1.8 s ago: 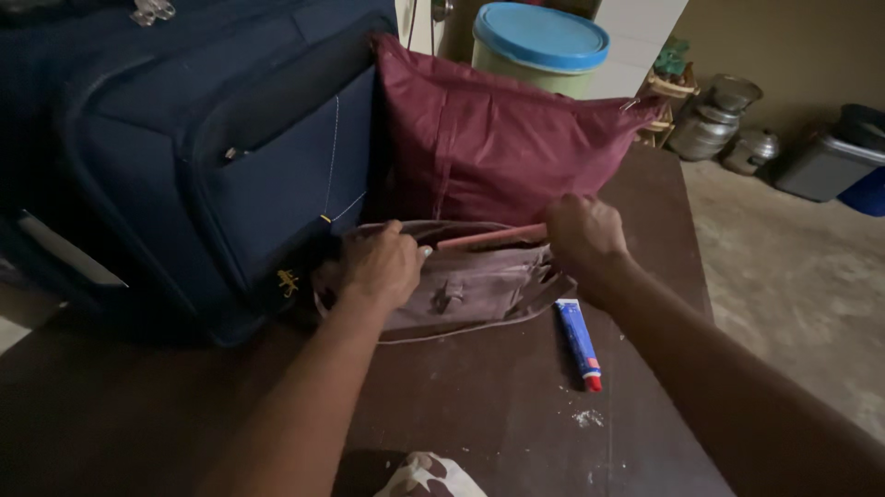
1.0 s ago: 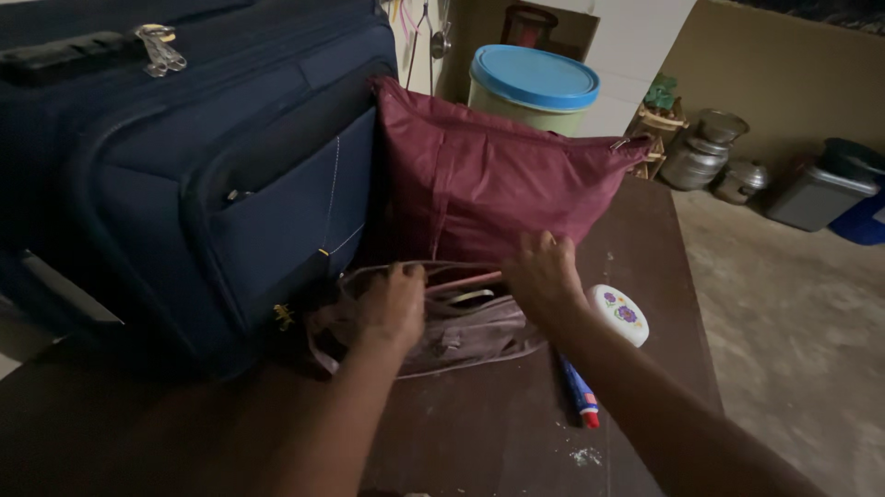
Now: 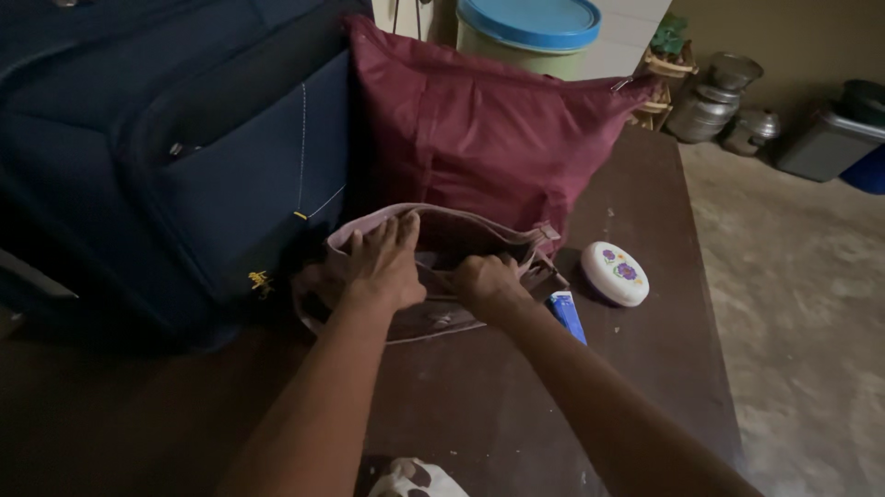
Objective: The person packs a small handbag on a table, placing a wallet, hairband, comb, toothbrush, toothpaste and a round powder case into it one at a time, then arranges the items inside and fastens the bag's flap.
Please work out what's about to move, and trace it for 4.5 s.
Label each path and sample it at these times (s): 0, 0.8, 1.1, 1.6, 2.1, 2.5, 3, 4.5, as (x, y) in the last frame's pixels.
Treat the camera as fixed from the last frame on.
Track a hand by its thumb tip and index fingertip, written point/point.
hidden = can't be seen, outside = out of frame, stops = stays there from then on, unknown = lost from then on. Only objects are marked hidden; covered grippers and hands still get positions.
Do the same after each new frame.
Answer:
mauve handbag: (431, 276) (434, 282) (438, 287) (420, 283) (406, 294) (406, 294) (406, 294) (420, 281)
blue toothpaste tube with red cap: (570, 323) (570, 323) (570, 323) (570, 323) (570, 323) (674, 360) (675, 352) (415, 255)
left hand: (414, 287)/(410, 215) (431, 291)/(403, 234) (435, 270)/(405, 245) (528, 288)/(526, 242) (575, 367)/(567, 348) (551, 366)/(568, 333) (553, 381)/(569, 332) (359, 268)/(368, 236)
right hand: (465, 283)/(464, 294) (453, 288)/(470, 204) (482, 262)/(494, 238) (572, 305)/(578, 294) (605, 381)/(610, 358) (573, 368)/(584, 364) (596, 366)/(598, 353) (475, 235)/(466, 211)

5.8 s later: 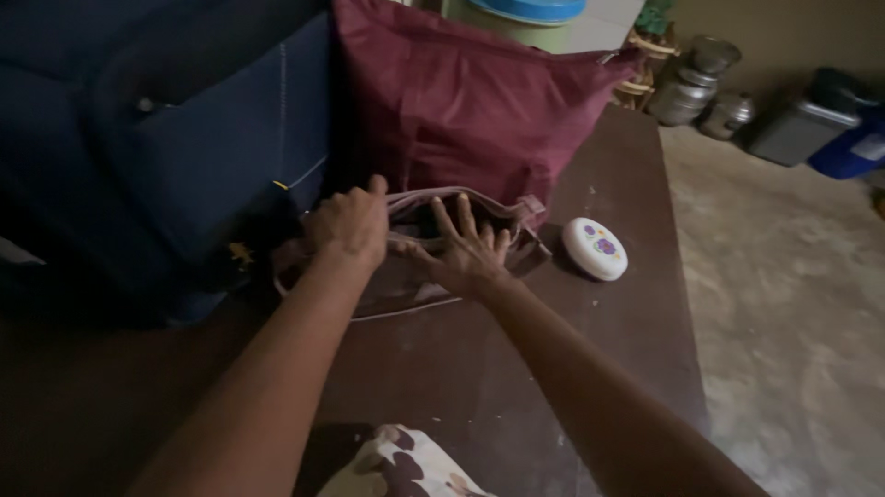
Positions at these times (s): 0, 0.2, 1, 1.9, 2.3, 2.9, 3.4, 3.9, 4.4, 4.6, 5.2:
left hand: (373, 211)/(370, 188) (372, 229)/(373, 180) (384, 223)/(392, 180) (379, 268)/(372, 178) (386, 280)/(377, 225) (374, 175)/(375, 186) (445, 207)/(442, 167) (584, 261)/(587, 240) (560, 292)/(561, 259) (549, 288)/(550, 252) (553, 289)/(560, 240)
right hand: (406, 249)/(437, 198) (418, 233)/(440, 190) (424, 253)/(445, 191) (437, 302)/(440, 252) (458, 292)/(457, 267) (466, 268)/(454, 264) (496, 213)/(507, 212) (595, 278)/(615, 255) (590, 277)/(612, 233) (584, 278)/(607, 237) (597, 294)/(618, 238)

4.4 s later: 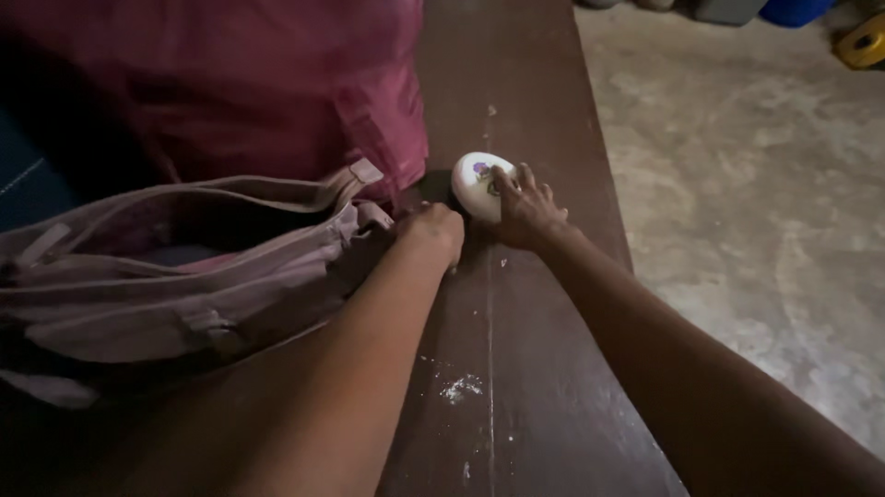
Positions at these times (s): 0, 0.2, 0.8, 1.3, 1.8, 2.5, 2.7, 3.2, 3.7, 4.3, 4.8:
mauve handbag: (187, 283) (187, 283) (187, 283) (187, 283) (187, 283) (187, 283) (208, 286) (216, 292) (225, 282) (217, 285) (225, 271)
white and purple floral powder case: (487, 186) (473, 189) (485, 203) (503, 270) (439, 199) (170, 229) (195, 244) (199, 255) (207, 248) (185, 258) (200, 242)
left hand: (442, 260)/(438, 216) (430, 257)/(426, 209) (434, 258)/(435, 191) (473, 265)/(494, 195) (351, 205)/(379, 156) (105, 279)/(91, 232) (129, 292)/(110, 227) (162, 288)/(174, 233) (173, 293)/(184, 220) (162, 319)/(155, 223) (181, 312)/(173, 220)
right hand: (477, 233)/(496, 168) (468, 236)/(491, 175) (490, 252)/(507, 173) (493, 309)/(501, 247) (451, 257)/(425, 162) (252, 240)/(240, 175) (247, 236)/(249, 204) (235, 236)/(247, 240) (291, 255)/(223, 207) (261, 258)/(194, 210) (265, 239)/(221, 196)

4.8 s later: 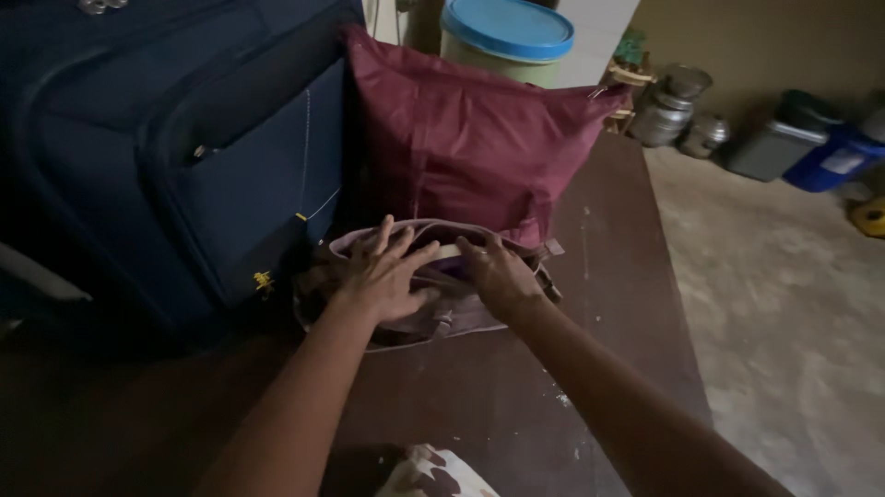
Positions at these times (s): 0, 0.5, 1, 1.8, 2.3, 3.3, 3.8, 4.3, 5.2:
mauve handbag: (431, 284) (430, 287) (434, 285) (469, 293) (463, 296) (460, 295) (467, 296) stops
white and purple floral powder case: (448, 260) (443, 257) (518, 267) (518, 267) (518, 267) (518, 267) (518, 267) (518, 267) hidden
left hand: (434, 298)/(436, 244) (415, 266)/(427, 223) (375, 247)/(367, 194) (405, 264)/(407, 254) (418, 249)/(413, 254) (399, 260)/(413, 252) (401, 268)/(406, 256) (397, 257)/(406, 254) (406, 259)/(411, 261)
right hand: (480, 265)/(459, 236) (477, 259)/(456, 233) (485, 249)/(464, 217) (462, 240)/(472, 242) (438, 263)/(450, 257) (428, 255)/(449, 256) (437, 254)/(439, 253) (431, 254)/(434, 253) (489, 250)/(499, 250)

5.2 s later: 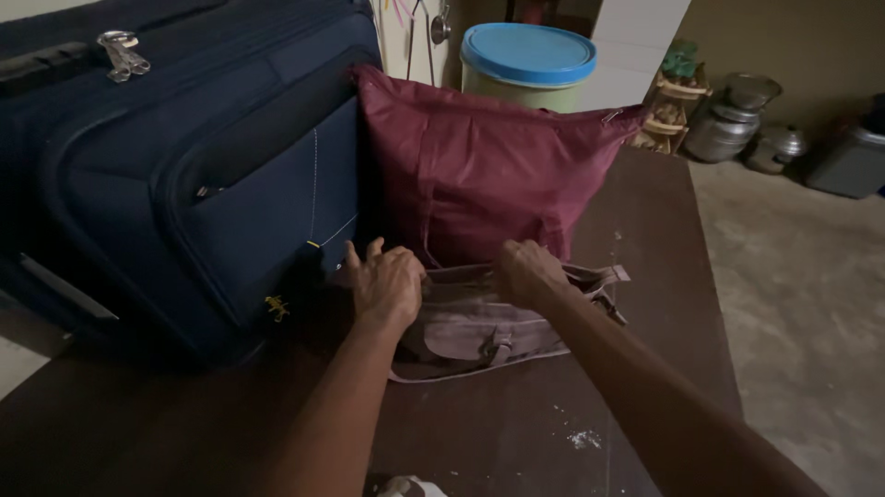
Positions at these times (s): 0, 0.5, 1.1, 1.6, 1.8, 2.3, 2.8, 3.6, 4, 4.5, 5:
mauve handbag: (481, 320) (476, 313) (498, 306) (497, 302) (491, 299) (490, 290) (489, 288) (501, 292) (497, 302) stops
left hand: (413, 280)/(419, 281) (416, 273)/(422, 283) (463, 329)/(469, 298) (461, 324)/(485, 260) (474, 336)/(478, 263) (458, 295)/(479, 249) (474, 285)/(478, 243) (490, 285)/(499, 253) (475, 360)/(487, 259) (450, 340)/(486, 264) (473, 366)/(486, 263)
right hand: (502, 270)/(513, 271) (518, 266)/(527, 261) (506, 291)/(525, 253) (495, 338)/(503, 271) (499, 326)/(502, 274) (515, 307)/(489, 273) (496, 298)/(478, 301) (524, 302)/(516, 303) (515, 343)/(506, 328) (481, 364)/(485, 351) (504, 344)/(503, 333)

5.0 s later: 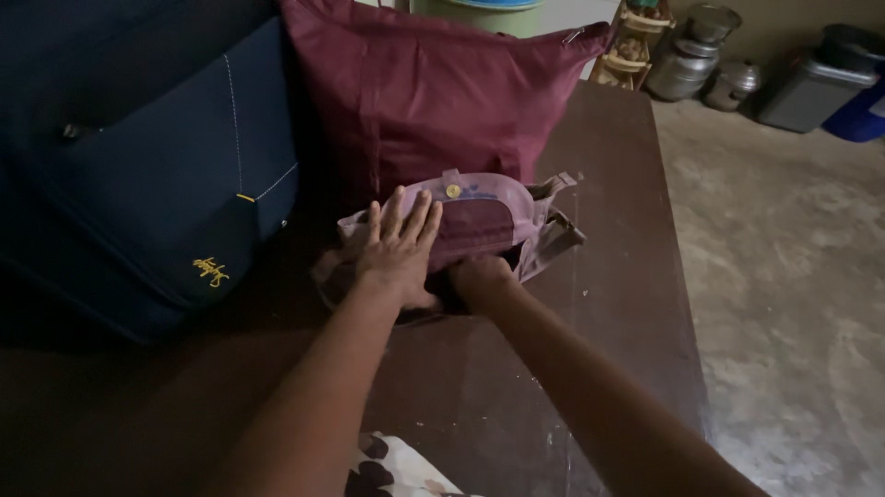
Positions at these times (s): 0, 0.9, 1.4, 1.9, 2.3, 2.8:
left hand: (426, 309)/(436, 201) (430, 299)/(438, 197) (420, 251)/(433, 204) (427, 233)/(439, 207) (433, 201)/(431, 184) (414, 205)/(416, 193)
right hand: (461, 287)/(460, 276) (451, 244)/(450, 232) (463, 209)/(460, 209) (466, 215)/(461, 217) (489, 211)/(472, 214) (491, 197)/(473, 212)

